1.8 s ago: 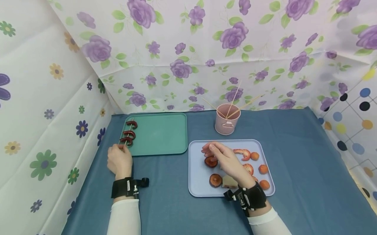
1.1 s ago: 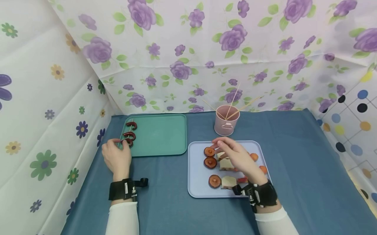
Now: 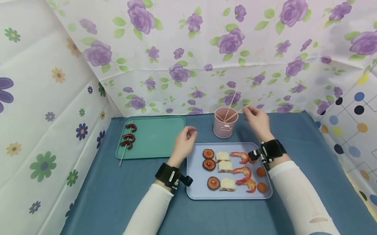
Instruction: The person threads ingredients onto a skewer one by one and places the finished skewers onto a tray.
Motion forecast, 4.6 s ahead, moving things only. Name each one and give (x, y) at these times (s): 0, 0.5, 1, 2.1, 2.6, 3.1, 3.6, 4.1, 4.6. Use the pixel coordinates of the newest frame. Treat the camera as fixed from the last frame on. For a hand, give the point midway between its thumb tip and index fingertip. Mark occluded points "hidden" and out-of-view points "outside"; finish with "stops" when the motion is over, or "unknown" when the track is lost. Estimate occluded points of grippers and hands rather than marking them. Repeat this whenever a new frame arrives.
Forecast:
bamboo skewer: (240, 110) (242, 110) (242, 110) (256, 107) (262, 107) (234, 130) (214, 141) (191, 134) (189, 135)
left hand: (194, 129) (209, 115) (213, 114) (213, 114) (212, 115) (199, 134) (192, 151) (173, 146) (171, 146)
right hand: (240, 107) (240, 107) (240, 108) (260, 102) (265, 104) (242, 123) (220, 137) (209, 178) (210, 180)

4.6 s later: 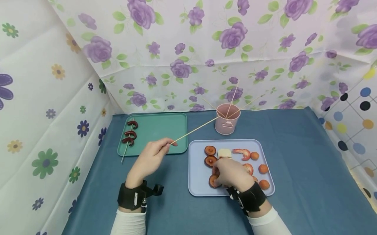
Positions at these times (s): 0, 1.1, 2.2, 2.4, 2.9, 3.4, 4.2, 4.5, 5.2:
bamboo skewer: (191, 133) (197, 136) (201, 145) (201, 145) (201, 144) (207, 144) (217, 146) (217, 145) (205, 135)
brown mushroom cap: (214, 181) (229, 136) (232, 134) (231, 134) (229, 134) (227, 136) (202, 151) (202, 151) (189, 143)
left hand: (173, 144) (175, 147) (179, 153) (180, 153) (180, 152) (186, 153) (193, 158) (192, 157) (182, 151)
right hand: (212, 177) (225, 132) (231, 128) (230, 129) (229, 131) (221, 135) (196, 150) (196, 151) (212, 146)

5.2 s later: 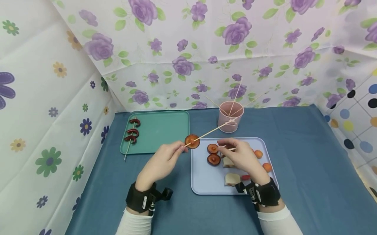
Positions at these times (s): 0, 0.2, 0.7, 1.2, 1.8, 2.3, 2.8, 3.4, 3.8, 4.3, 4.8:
bamboo skewer: (208, 134) (205, 132) (199, 131) (198, 130) (199, 131) (199, 131) (202, 135) (207, 141) stops
brown mushroom cap: (192, 142) (190, 140) (186, 138) (185, 138) (186, 139) (185, 139) (188, 141) (193, 146) stops
brown mushroom cap: (214, 159) (214, 159) (213, 159) (212, 160) (213, 159) (220, 148) (238, 131) (242, 128) (240, 128) (235, 130) (223, 134)
left hand: (185, 149) (183, 148) (179, 146) (178, 146) (178, 146) (178, 146) (180, 149) (185, 153) stops
right hand: (215, 144) (218, 148) (213, 153) (211, 154) (212, 153) (219, 144) (237, 127) (241, 124) (239, 124) (235, 126) (222, 134)

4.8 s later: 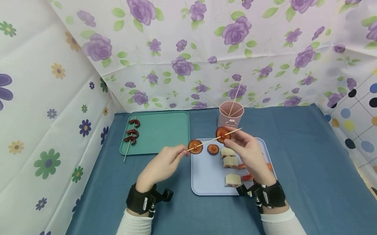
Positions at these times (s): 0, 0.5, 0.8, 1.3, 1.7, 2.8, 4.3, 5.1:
bamboo skewer: (210, 141) (211, 143) (211, 144) (211, 143) (212, 144) (208, 140) (199, 136) (198, 135)
brown mushroom cap: (196, 147) (197, 148) (197, 148) (196, 148) (198, 149) (194, 145) (186, 142) (184, 142)
brown mushroom cap: (223, 134) (213, 142) (213, 142) (212, 142) (213, 142) (209, 140) (200, 136) (199, 136)
left hand: (187, 153) (188, 154) (187, 154) (187, 154) (188, 155) (184, 152) (178, 148) (177, 148)
right hand: (222, 135) (211, 141) (211, 141) (212, 140) (210, 141) (213, 138) (207, 147) (204, 145)

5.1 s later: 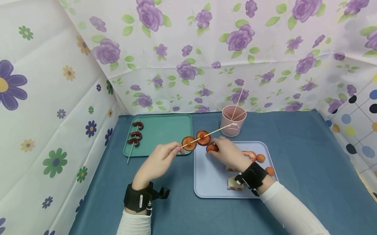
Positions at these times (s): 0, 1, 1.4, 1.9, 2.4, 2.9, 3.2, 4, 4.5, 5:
bamboo skewer: (202, 137) (207, 140) (209, 144) (209, 144) (209, 145) (210, 143) (210, 143) (200, 134) (160, 128) (148, 132)
brown mushroom cap: (188, 144) (192, 146) (194, 148) (195, 148) (195, 148) (196, 147) (196, 146) (187, 139) (155, 135) (145, 140)
brown mushroom cap: (203, 138) (207, 142) (208, 144) (209, 145) (209, 145) (210, 144) (209, 143) (201, 135) (163, 125) (149, 131)
brown mushroom cap: (212, 148) (239, 130) (240, 132) (239, 134) (237, 135) (226, 138) (226, 138) (215, 128) (170, 115) (152, 121)
left hand: (181, 150) (184, 153) (186, 154) (186, 154) (187, 154) (188, 153) (188, 152) (180, 145) (153, 141) (145, 145)
right hand: (207, 148) (239, 128) (238, 126) (238, 128) (238, 128) (230, 130) (229, 130) (233, 128) (229, 130) (228, 131)

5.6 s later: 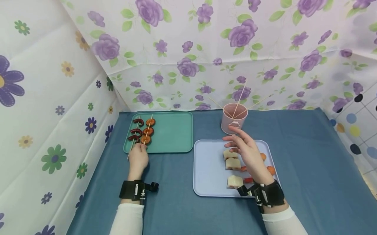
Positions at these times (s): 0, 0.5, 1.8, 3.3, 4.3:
bamboo skewer: (250, 107) (250, 107) (250, 107) (252, 109) (259, 128)
left hand: (144, 144) (143, 146) (171, 131) (224, 110) (209, 128)
right hand: (227, 130) (222, 135) (251, 114) (252, 103) (267, 121)

